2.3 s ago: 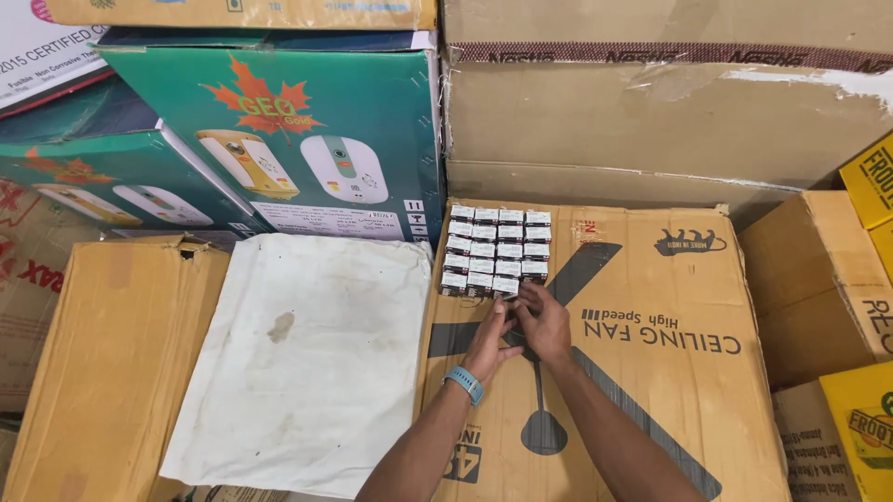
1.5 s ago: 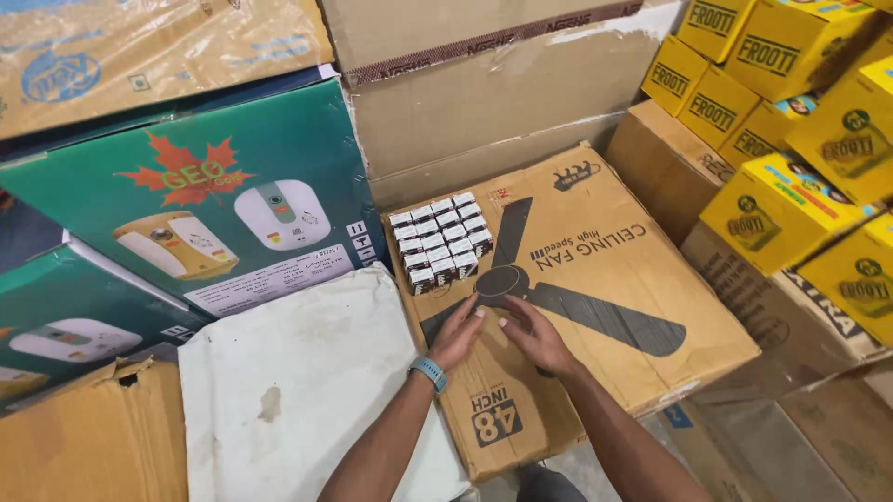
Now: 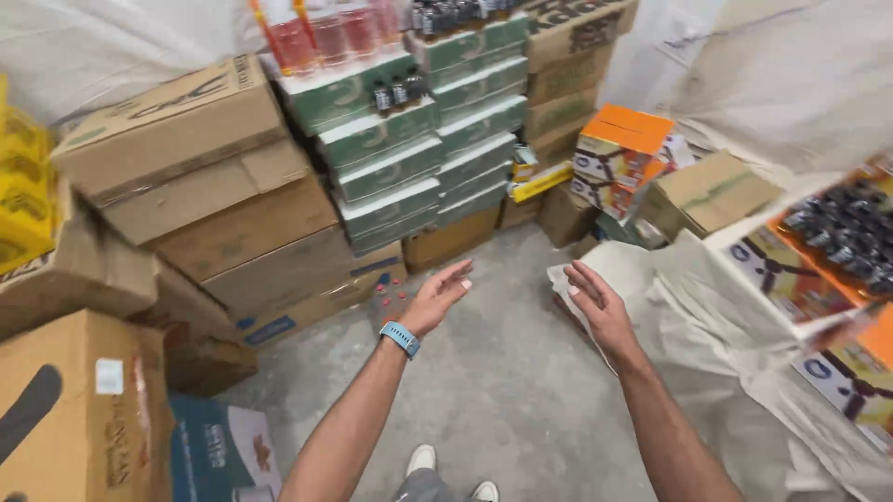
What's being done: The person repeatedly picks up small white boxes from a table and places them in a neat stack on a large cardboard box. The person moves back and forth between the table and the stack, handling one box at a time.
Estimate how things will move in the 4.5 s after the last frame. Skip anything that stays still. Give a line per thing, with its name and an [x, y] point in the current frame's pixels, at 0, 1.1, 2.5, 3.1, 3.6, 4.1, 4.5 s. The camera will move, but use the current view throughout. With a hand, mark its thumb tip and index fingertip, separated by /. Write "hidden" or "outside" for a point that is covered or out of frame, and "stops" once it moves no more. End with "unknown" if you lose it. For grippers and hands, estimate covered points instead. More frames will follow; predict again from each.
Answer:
left hand: [470, 292]/[471, 264] [791, 257]/[799, 248] outside outside outside outside outside
right hand: [571, 294]/[576, 264] outside outside outside outside outside outside

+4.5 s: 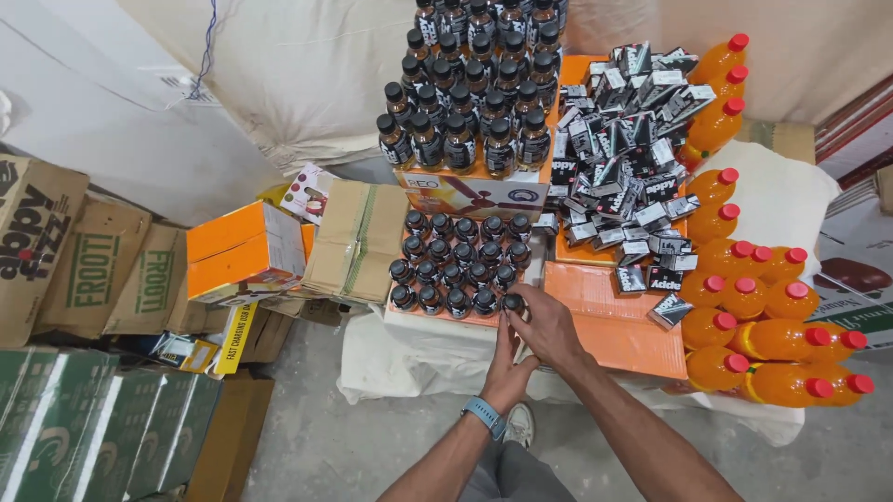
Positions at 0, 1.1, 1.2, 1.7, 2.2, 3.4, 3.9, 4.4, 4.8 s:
small black and white drink carton: hidden hidden hidden [604, 191] [615, 175] [303, 363] outside outside outside
left hand: [541, 357]/[504, 306] [592, 322]/[591, 288] [602, 296]/[600, 261] [605, 197]/[580, 188] [599, 186]/[593, 183] [303, 380]/[283, 353] outside outside outside
right hand: [512, 314]/[509, 291] [603, 292]/[607, 265] [617, 277]/[623, 251] [606, 200]/[623, 176] [618, 181]/[629, 169] [321, 373]/[308, 322] outside outside outside

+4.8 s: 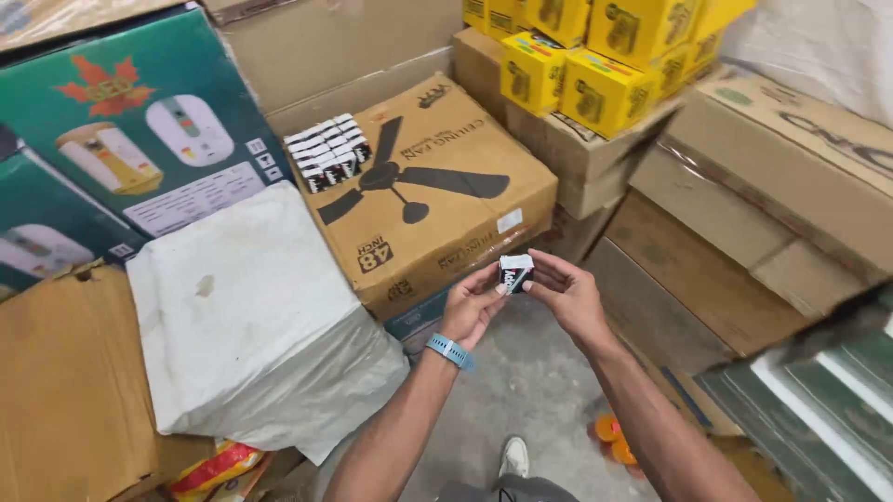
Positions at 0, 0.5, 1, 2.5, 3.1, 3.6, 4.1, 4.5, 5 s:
small black and white drink carton: [515, 273] [420, 217] [383, 189] [371, 165] stops
left hand: [509, 287]/[499, 263] [418, 228]/[405, 213] [388, 206]/[376, 199] [377, 167]/[371, 152] [422, 221]/[437, 198] [560, 390]/[602, 380] outside outside unknown
right hand: [520, 289]/[529, 248] [425, 226]/[422, 194] [387, 195]/[385, 175] [394, 152]/[389, 140] [474, 219]/[481, 199] [618, 463]/[652, 444] outside unknown

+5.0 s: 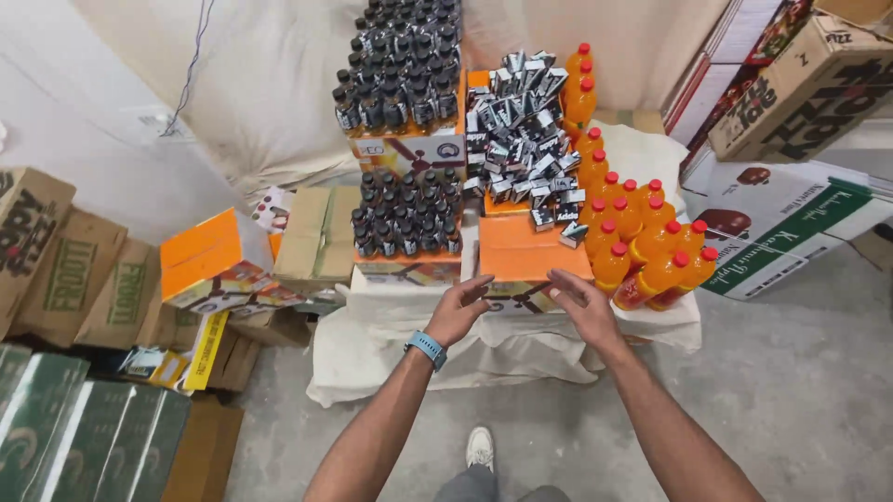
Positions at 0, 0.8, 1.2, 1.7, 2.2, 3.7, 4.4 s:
small black and white drink carton: hidden hidden [522, 164] [525, 155] [473, 169] outside hidden
left hand: [489, 304]/[493, 273] [519, 205]/[510, 191] [521, 182]/[506, 181] [521, 165]/[507, 157] [475, 177]/[449, 169] outside unknown
right hand: [550, 294]/[551, 267] [545, 191]/[549, 178] [531, 155]/[539, 150] [529, 147]/[538, 142] [484, 157]/[472, 144] outside unknown

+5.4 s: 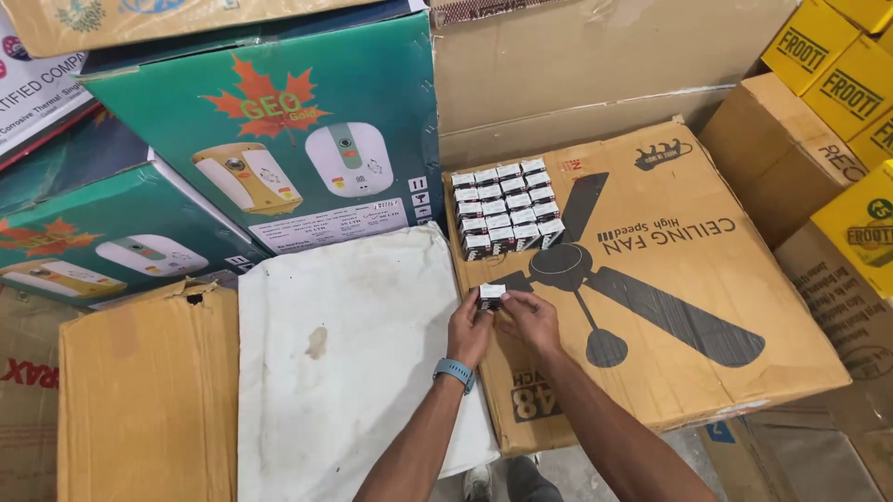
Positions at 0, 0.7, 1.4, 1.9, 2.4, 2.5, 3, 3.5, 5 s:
small black and white drink carton: [491, 296] [478, 261] [486, 259] stops
left hand: [495, 309]/[481, 284] [488, 275]/[467, 254] [472, 297]/[473, 249] [488, 375]/[523, 330] outside outside outside unknown
right hand: [502, 294]/[506, 288] [488, 257]/[491, 254] [554, 268]/[548, 249] [597, 388]/[605, 353] outside outside unknown

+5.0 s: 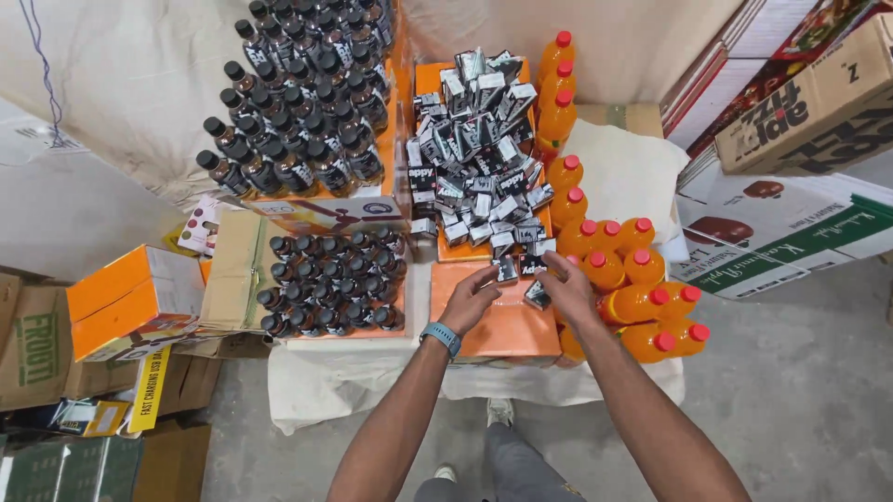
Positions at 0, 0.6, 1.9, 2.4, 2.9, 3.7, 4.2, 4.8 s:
small black and white drink carton: [537, 259] [536, 240] [397, 280] outside outside outside outside outside
left hand: [501, 293]/[499, 265] [531, 268]/[518, 243] [396, 300]/[385, 276] outside outside outside outside outside
right hand: [536, 272]/[544, 252] [546, 251]/[548, 228] [412, 290]/[403, 254] outside/[192, 493] outside outside outside outside

